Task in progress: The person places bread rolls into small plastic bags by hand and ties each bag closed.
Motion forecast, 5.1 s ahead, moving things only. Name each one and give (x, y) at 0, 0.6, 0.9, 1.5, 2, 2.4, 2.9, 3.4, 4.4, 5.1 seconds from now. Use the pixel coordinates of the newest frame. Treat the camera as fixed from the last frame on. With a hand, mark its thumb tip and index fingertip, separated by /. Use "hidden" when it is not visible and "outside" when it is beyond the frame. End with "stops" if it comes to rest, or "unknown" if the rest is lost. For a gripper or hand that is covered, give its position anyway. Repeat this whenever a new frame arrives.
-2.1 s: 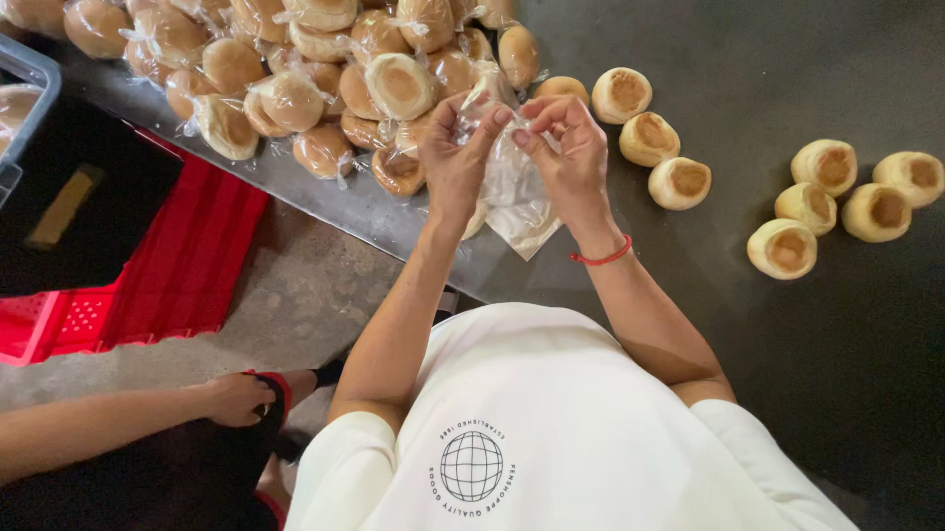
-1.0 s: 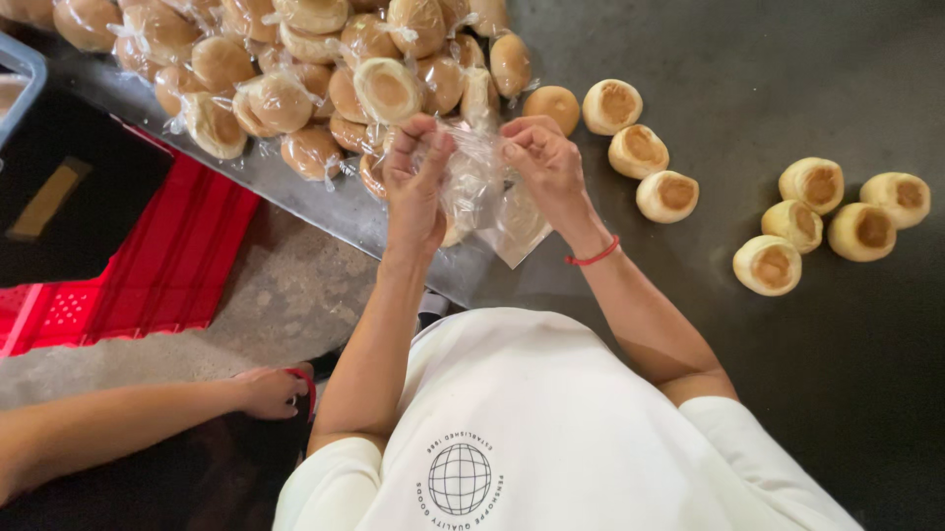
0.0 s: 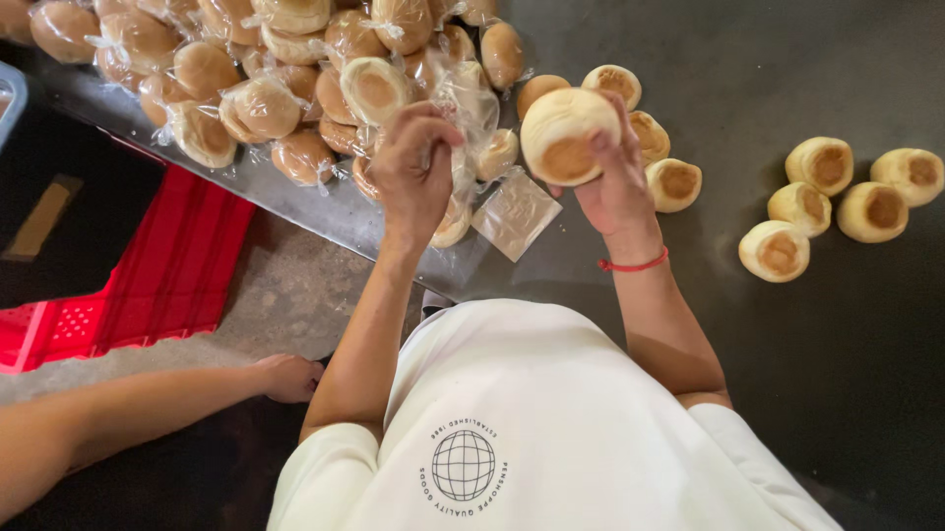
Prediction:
round bread roll: (570, 136) (583, 119) (548, 130) (512, 143) (514, 153) (520, 70) (499, 180) (461, 184) hidden hidden
small clear plastic bag: (465, 125) (500, 147) (511, 182) (511, 152) (519, 144) (522, 68) (500, 175) (465, 194) hidden hidden
small clear plastic bag: hidden hidden hidden hidden hidden hidden hidden hidden (330, 181) (500, 161)
left hand: (441, 138)/(452, 133) (468, 158)/(485, 115) (498, 166)/(509, 93) (512, 143)/(526, 67) (487, 132)/(492, 121) (492, 102)/(505, 115) (489, 155)/(500, 134) (456, 154)/(459, 149) (258, 118)/(236, 112) (480, 116)/(458, 84)
right hand: (595, 135)/(585, 93) (616, 112)/(583, 88) (547, 143)/(569, 82) (537, 172)/(511, 137) (574, 126)/(571, 125) (521, 148)/(518, 143) (520, 127)/(516, 129) (469, 160)/(461, 150) (332, 142)/(326, 146) (547, 88)/(535, 104)

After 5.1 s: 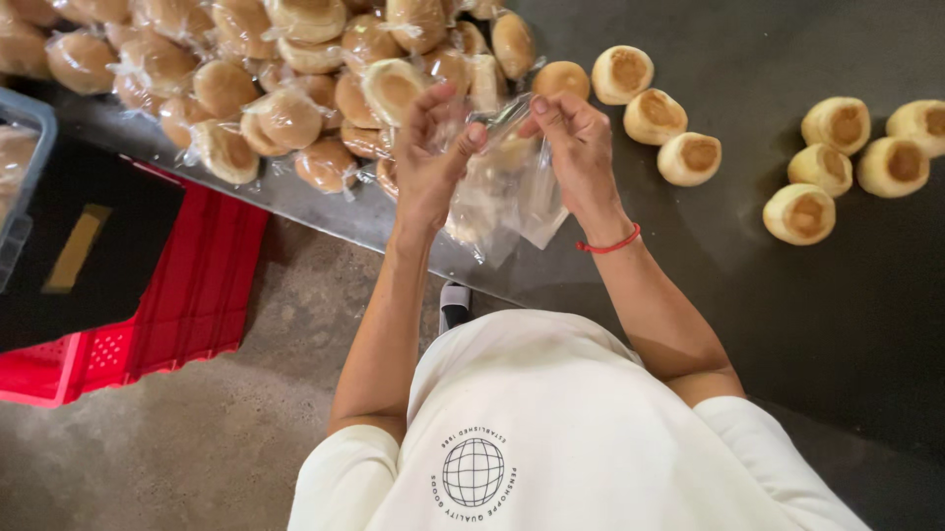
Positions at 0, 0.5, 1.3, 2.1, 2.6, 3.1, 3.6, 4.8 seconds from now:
round bread roll: (561, 84) (561, 84) (567, 93) (509, 133) (472, 168) (529, 133) (467, 109) (461, 157)
small clear plastic bag: (499, 177) (520, 197) (486, 183) (490, 166) (470, 177) (535, 132) (470, 114) (460, 163)
left hand: (475, 135)/(451, 104) (493, 146)/(494, 154) (505, 150)/(499, 114) (485, 149)/(492, 90) (452, 156)/(471, 126) (466, 146)/(463, 143) (448, 97)/(434, 114) (426, 123)/(429, 119)
right hand: (540, 101)/(529, 117) (539, 146)/(540, 146) (570, 98)/(584, 56) (510, 170)/(508, 98) (509, 161)/(513, 148) (561, 151)/(549, 111) (507, 142)/(499, 137) (486, 139)/(483, 138)

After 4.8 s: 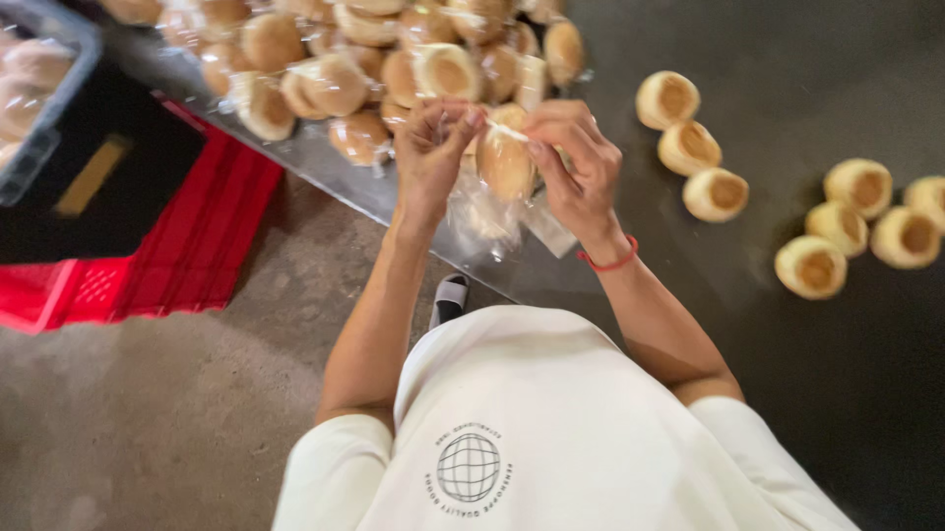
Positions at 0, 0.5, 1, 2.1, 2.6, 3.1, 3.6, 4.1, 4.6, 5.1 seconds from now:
round bread roll: (505, 153) (113, 133) hidden hidden hidden hidden hidden hidden hidden hidden
round bread roll: (667, 100) (667, 100) (667, 100) (681, 84) (689, 122) (693, 175) (646, 178) (670, 56) (560, 147) (550, 178)
small clear plastic bag: (502, 159) (120, 129) hidden hidden hidden hidden hidden hidden hidden hidden
small clear plastic bag: hidden (442, 260) (453, 149) (588, 194) (560, 194) (620, 201) (609, 198) (640, 73) (546, 154) (541, 184)
left hand: (476, 114)/(480, 111) (412, 214)/(387, 195) (418, 102)/(424, 93) (558, 183)/(577, 163) (556, 193)/(557, 163) (614, 182)/(643, 139) (587, 180)/(635, 150) (599, 138)/(599, 127) (555, 116)/(554, 135) (549, 142)/(551, 125)
right hand: (535, 141)/(533, 138) (273, 111)/(243, 66) (488, 108)/(486, 115) (634, 108)/(688, 47) (710, 141)/(701, 126) (634, 205)/(681, 159) (622, 202)/(641, 173) (671, 158)/(665, 158) (571, 165)/(570, 158) (557, 128)/(547, 128)

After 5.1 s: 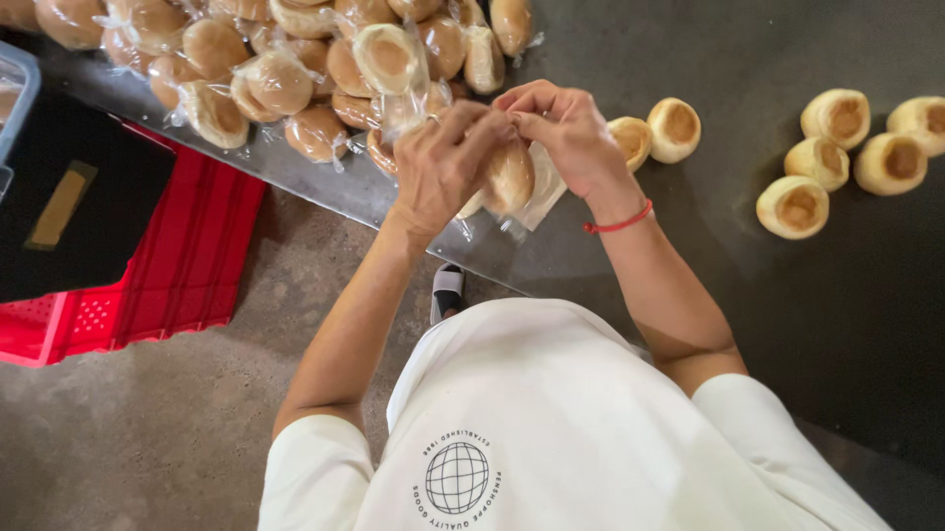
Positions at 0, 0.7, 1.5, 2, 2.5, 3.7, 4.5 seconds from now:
round bread roll: (505, 174) (476, 151) hidden hidden hidden hidden hidden
round bread roll: (628, 143) (628, 143) (628, 143) (628, 143) (662, 136) (597, 114) (631, 166)
small clear plastic bag: (505, 177) (476, 151) hidden hidden hidden hidden hidden
small clear plastic bag: hidden hidden (451, 131) (540, 159) (542, 154) (584, 128) (615, 176)
left hand: (504, 133)/(502, 116) (433, 123)/(437, 127) (420, 103)/(392, 37) (523, 95)/(524, 98) (525, 105)/(544, 95) (577, 130)/(600, 60) (587, 100)/(593, 94)
right hand: (513, 115)/(504, 116) (507, 123)/(510, 121) (449, 98)/(447, 100) (549, 104)/(561, 89) (638, 150)/(674, 114) (598, 148)/(607, 105) (676, 112)/(665, 110)

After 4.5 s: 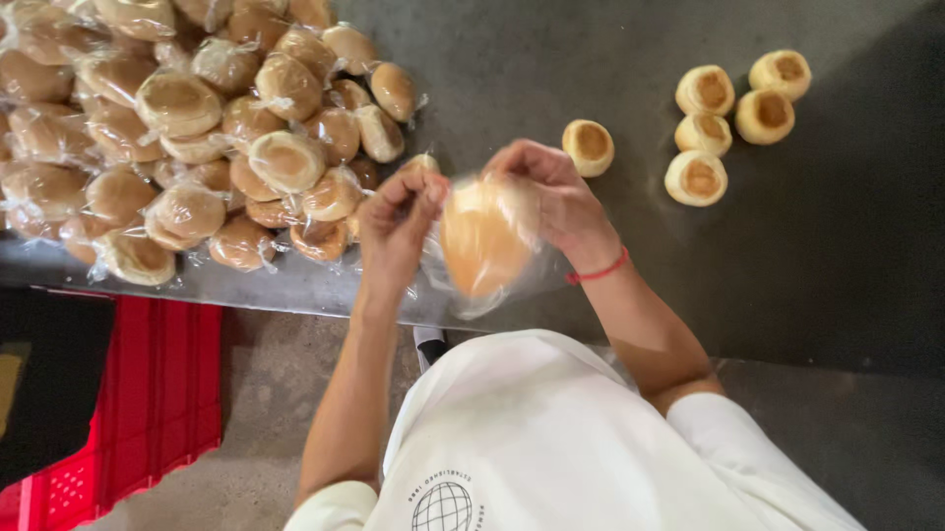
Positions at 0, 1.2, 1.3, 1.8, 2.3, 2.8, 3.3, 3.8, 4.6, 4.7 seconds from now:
round bread roll: (484, 239) (424, 224) (423, 227) (392, 214) (207, 325) hidden hidden hidden hidden hidden
round bread roll: (588, 148) (588, 148) (588, 148) (588, 148) (588, 148) (588, 148) (588, 148) (598, 149) (520, 185) (537, 153)
small clear plastic bag: (484, 245) (424, 231) (422, 234) (394, 214) (214, 319) hidden hidden hidden hidden hidden
small clear plastic bag: hidden hidden hidden hidden hidden (299, 274) (463, 181) (476, 202) (486, 209) (483, 197)
left hand: (440, 186)/(443, 180) (406, 188)/(416, 190) (414, 194)/(414, 196) (364, 197)/(362, 208) (348, 330)/(327, 316) (278, 274)/(216, 222) (427, 172)/(428, 173) (442, 184)/(441, 183) (483, 197)/(491, 149) (484, 202)/(479, 151)
right hand: (509, 182)/(500, 182) (427, 199)/(417, 182) (419, 194)/(413, 189) (422, 214)/(420, 212) (191, 296)/(203, 293) (313, 257)/(308, 268) (478, 163)/(500, 148) (572, 180)/(602, 132) (509, 198)/(524, 139) (522, 171)/(541, 121)

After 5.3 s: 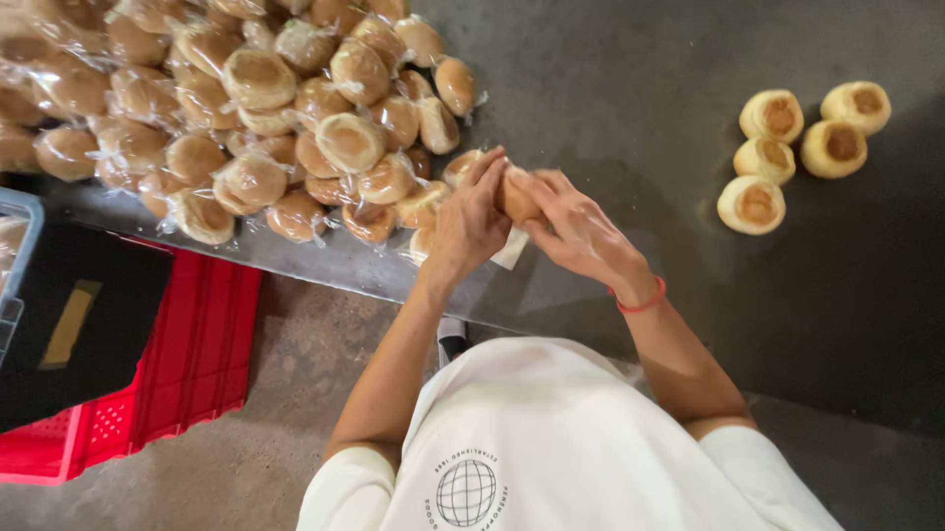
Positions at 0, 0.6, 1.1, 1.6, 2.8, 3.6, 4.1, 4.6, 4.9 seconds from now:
round bread roll: (518, 193) (491, 222) (505, 246) (500, 243) (453, 236) hidden hidden hidden hidden
small clear plastic bag: (511, 204) (495, 217) (505, 240) (501, 248) (458, 238) hidden hidden hidden hidden
small clear plastic bag: hidden hidden hidden hidden hidden (530, 218) (599, 184) (602, 183) (583, 222)
left hand: (499, 211)/(502, 154) (477, 183)/(475, 173) (469, 186)/(464, 158) (468, 210)/(477, 216) (429, 236)/(427, 226) (534, 200)/(528, 194) (500, 165)/(553, 160) (558, 196)/(563, 183) (585, 201)/(580, 199)
right hand: (531, 228)/(518, 169) (524, 185)/(524, 192) (534, 179)/(529, 169) (483, 193)/(474, 191) (435, 196)/(444, 195) (597, 216)/(595, 196) (603, 164)/(602, 169) (633, 162)/(631, 161) (614, 191)/(612, 175)

